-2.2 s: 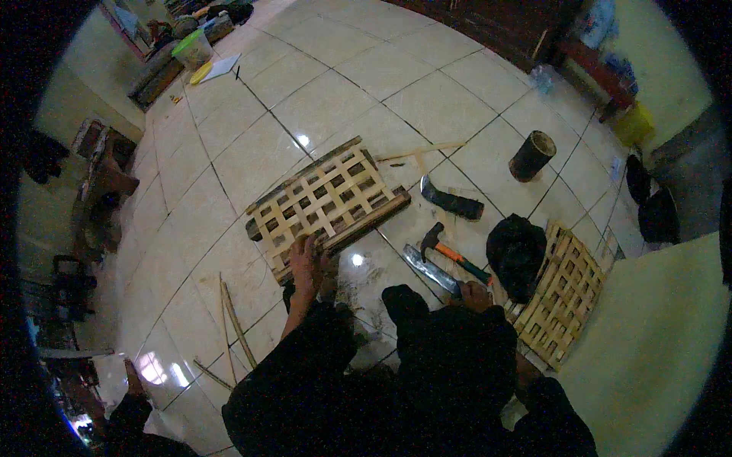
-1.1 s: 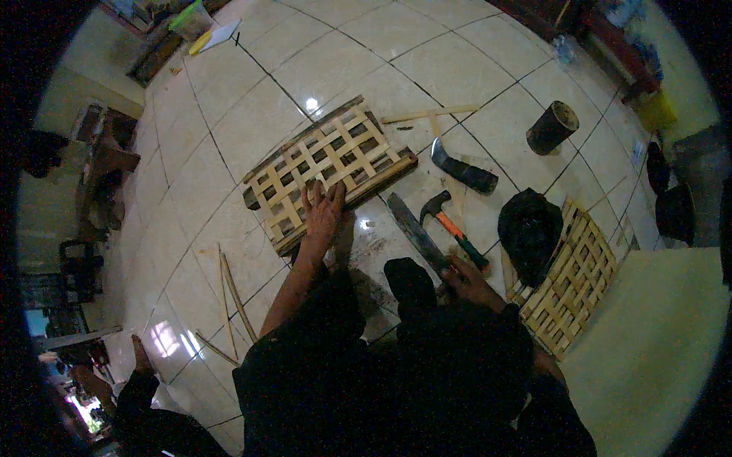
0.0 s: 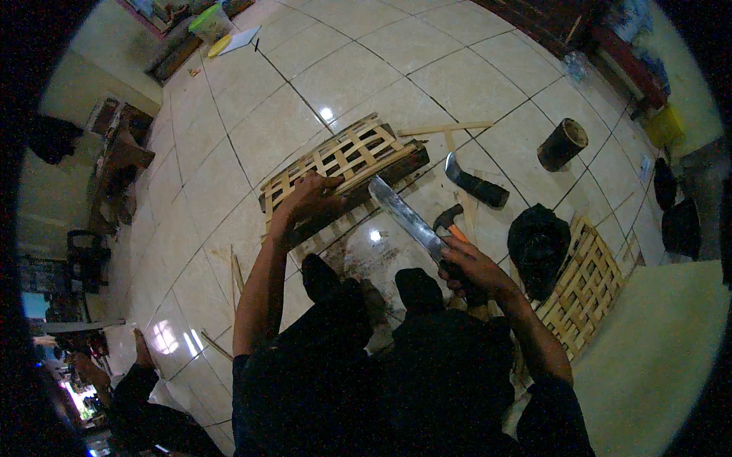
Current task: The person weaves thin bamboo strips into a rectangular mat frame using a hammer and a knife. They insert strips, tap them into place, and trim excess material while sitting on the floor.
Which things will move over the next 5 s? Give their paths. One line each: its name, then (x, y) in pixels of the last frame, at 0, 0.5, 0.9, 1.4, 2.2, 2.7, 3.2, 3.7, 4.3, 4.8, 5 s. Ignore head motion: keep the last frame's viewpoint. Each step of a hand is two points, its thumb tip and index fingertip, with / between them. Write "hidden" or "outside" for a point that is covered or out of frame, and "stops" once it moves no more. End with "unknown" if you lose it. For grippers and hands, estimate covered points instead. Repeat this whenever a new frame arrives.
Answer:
woven bamboo lattice panel: (337, 169) (340, 180) (341, 182) (336, 190) (341, 188) (337, 190) (339, 192) (337, 189) (336, 191) stops
long straight machete: (419, 228) (425, 243) (426, 249) (421, 246) (426, 246) (421, 246) (457, 221) (452, 225) (451, 227) (445, 224) (440, 224)
dark wooden beam: (359, 194) (363, 213) (366, 214) (368, 217) stops
left hand: (348, 204)/(344, 176) (352, 219)/(350, 202) (349, 222)/(355, 205) (355, 217)/(352, 203) (356, 221)/(354, 203) (364, 225)/(356, 209) (349, 223)/(351, 206) (344, 221)/(350, 205) (346, 219)/(349, 209) (345, 225)/(351, 208) (339, 223)/(345, 207)
right hand: (446, 256)/(438, 243) (449, 259)/(440, 258) (448, 271)/(439, 269) (439, 267)/(438, 274) (440, 264)/(444, 269) (444, 262)/(441, 279) (466, 240)/(462, 254) (464, 243)/(460, 256) (463, 240)/(459, 253) (454, 239)/(447, 245) (453, 238)/(446, 249)

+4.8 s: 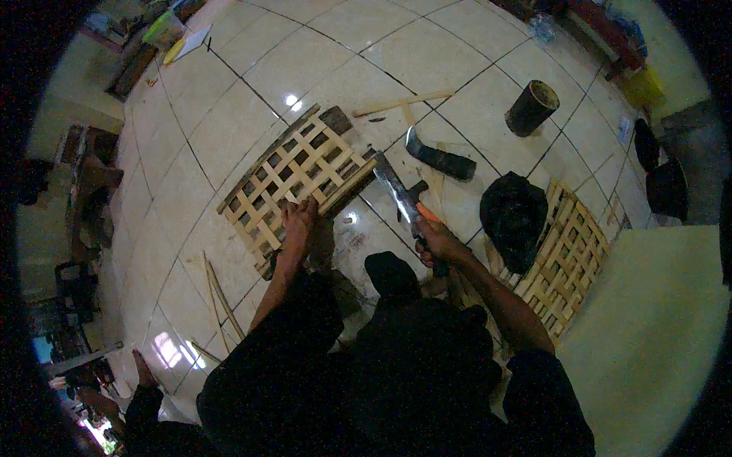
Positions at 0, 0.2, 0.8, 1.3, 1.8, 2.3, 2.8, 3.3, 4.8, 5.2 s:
woven bamboo lattice panel: (294, 185) (289, 186) (295, 183) (294, 179) (290, 181) (291, 177) (281, 177) (280, 181) (289, 178) (289, 176)
long straight machete: (406, 203) (401, 204) (407, 202) (427, 204) (377, 234) (368, 238) (358, 233) (361, 227) (382, 204) (394, 191)
dark wooden beam: (329, 210) (329, 210) (329, 210) (329, 210) (329, 210) (329, 210) (322, 195) (323, 194) (323, 203) (322, 204)
left hand: (307, 217)/(311, 199) (302, 216)/(306, 199) (308, 215)/(313, 195) (320, 213)/(318, 193) (298, 233)/(290, 211) (304, 231)/(301, 208) stops
right hand: (417, 219)/(412, 224) (416, 217)/(411, 229) (420, 216)/(421, 235) (443, 246)/(443, 231) (419, 271)/(403, 242) (407, 274)/(387, 245) (396, 279)/(372, 252) (405, 267)/(379, 245) (410, 251)/(396, 220) (415, 236)/(404, 209)

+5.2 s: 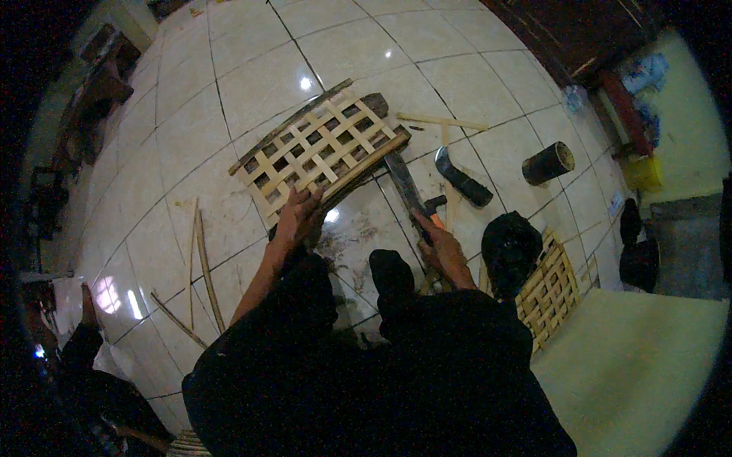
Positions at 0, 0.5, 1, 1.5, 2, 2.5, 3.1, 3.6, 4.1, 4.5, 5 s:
woven bamboo lattice panel: (317, 152) (308, 155) (312, 155) (314, 155) (308, 159) (308, 160) (305, 146) (299, 145) (244, 116) (237, 123) (284, 158)
long straight machete: (411, 198) (397, 196) (394, 204) (379, 216) (338, 232) (316, 243) (323, 250) (428, 228) (420, 213) (412, 198) (412, 198)
dark wooden beam: (348, 187) (339, 190) (335, 192) (335, 192) (335, 192) (335, 192) (335, 192) (335, 192) (328, 194) (343, 215) (347, 217)
left hand: (314, 212)/(317, 188) (314, 212)/(313, 192) (314, 214)/(318, 192) (316, 212)/(318, 189) (287, 241)/(279, 215) (282, 243)/(280, 222) (281, 245)/(279, 220) (255, 219)/(252, 200) (175, 149)/(173, 142) (153, 155)/(155, 145) (197, 148)/(207, 150)
right hand: (419, 245)/(415, 216) (410, 247)/(428, 213) (411, 252)/(416, 239) (410, 259)/(416, 252) (383, 278)/(386, 261) (375, 287)/(375, 267) (371, 289)/(377, 282) (452, 272)/(467, 262) (360, 195)/(345, 169) (364, 213)/(353, 188) (371, 127)/(371, 127)

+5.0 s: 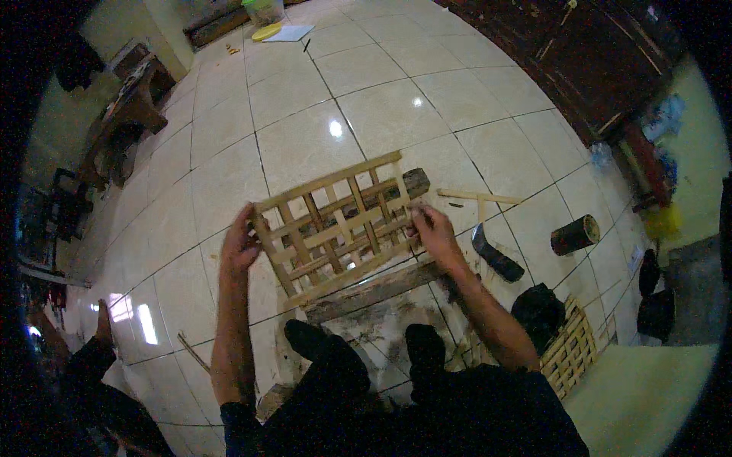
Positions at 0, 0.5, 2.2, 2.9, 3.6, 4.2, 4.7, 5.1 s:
woven bamboo lattice panel: (337, 228) (368, 236) hidden (370, 242) (364, 248) stops
long straight machete: (460, 299) (460, 299) (493, 310) (478, 302) (496, 294) stops
orange-handled claw hammer: (465, 316) (465, 316) (465, 316) (465, 316) (478, 300) (441, 215) (420, 187) (428, 185)
left hand: (247, 205)/(258, 207) (277, 215)/(284, 221) unknown
right hand: (423, 206)/(422, 203) (432, 214)/(431, 216) (493, 343)/(497, 337) (476, 343)/(493, 319) (484, 337)/(489, 325) (464, 256)/(469, 238) (448, 222)/(454, 216) (444, 212)/(448, 214)

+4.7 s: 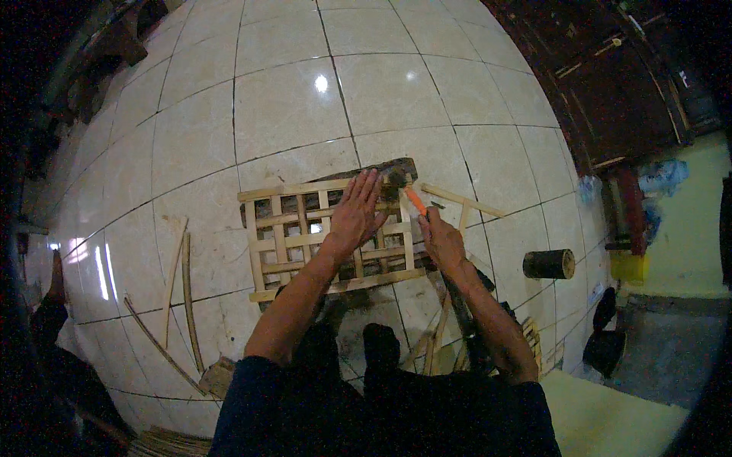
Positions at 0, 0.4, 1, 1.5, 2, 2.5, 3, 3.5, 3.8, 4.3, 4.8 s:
woven bamboo lattice panel: (329, 238) (331, 238) (333, 236) (331, 238) (325, 238) (322, 240) (319, 242) (315, 242) (313, 241) (309, 242) (322, 245)
orange-handled claw hammer: (414, 200) (422, 200) (433, 166) (429, 184) (433, 190) (365, 202) (381, 178) (353, 201) (320, 202) (330, 173) (351, 206)
left hand: (384, 209)/(378, 180) (385, 210)/(378, 175) (390, 211)/(381, 175) (388, 211)/(380, 176) (366, 214)/(353, 182) (348, 220)/(329, 189) (346, 219)/(325, 188) (310, 226)/(286, 199) (311, 227)/(285, 199) (308, 226)/(281, 199) (276, 234)/(265, 230)
right hand: (422, 223)/(430, 217) (421, 213)/(424, 214) (435, 195)/(438, 197) (432, 201)/(434, 208) (430, 212)/(431, 213) (372, 220)/(379, 211) (378, 204)/(387, 200) (362, 225)/(371, 217) (329, 221)/(339, 213) (334, 195)/(345, 201) (359, 228)/(365, 227)

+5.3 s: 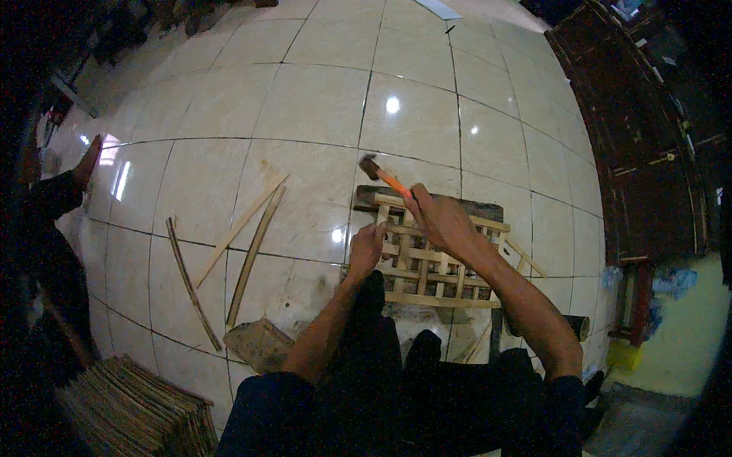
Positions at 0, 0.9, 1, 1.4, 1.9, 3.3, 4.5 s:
woven bamboo lattice panel: (437, 254) (437, 253) (440, 254) (441, 254) (443, 255) (446, 261) (472, 276)
orange-handled claw hammer: (393, 184) (427, 169) (427, 181) (415, 204) (419, 211) (499, 359) (499, 359)
left hand: (386, 224)/(383, 233) (377, 215)/(360, 207) (380, 200)/(362, 180) (381, 197)/(382, 180) (382, 196)/(382, 179) (374, 207)/(359, 206) (379, 173)/(396, 190)
right hand: (409, 202)/(421, 200) (439, 188)/(442, 199) (441, 202)/(443, 207) (428, 216)/(430, 218) (428, 226)/(431, 223) (488, 356)/(492, 354) (521, 288)/(513, 287)

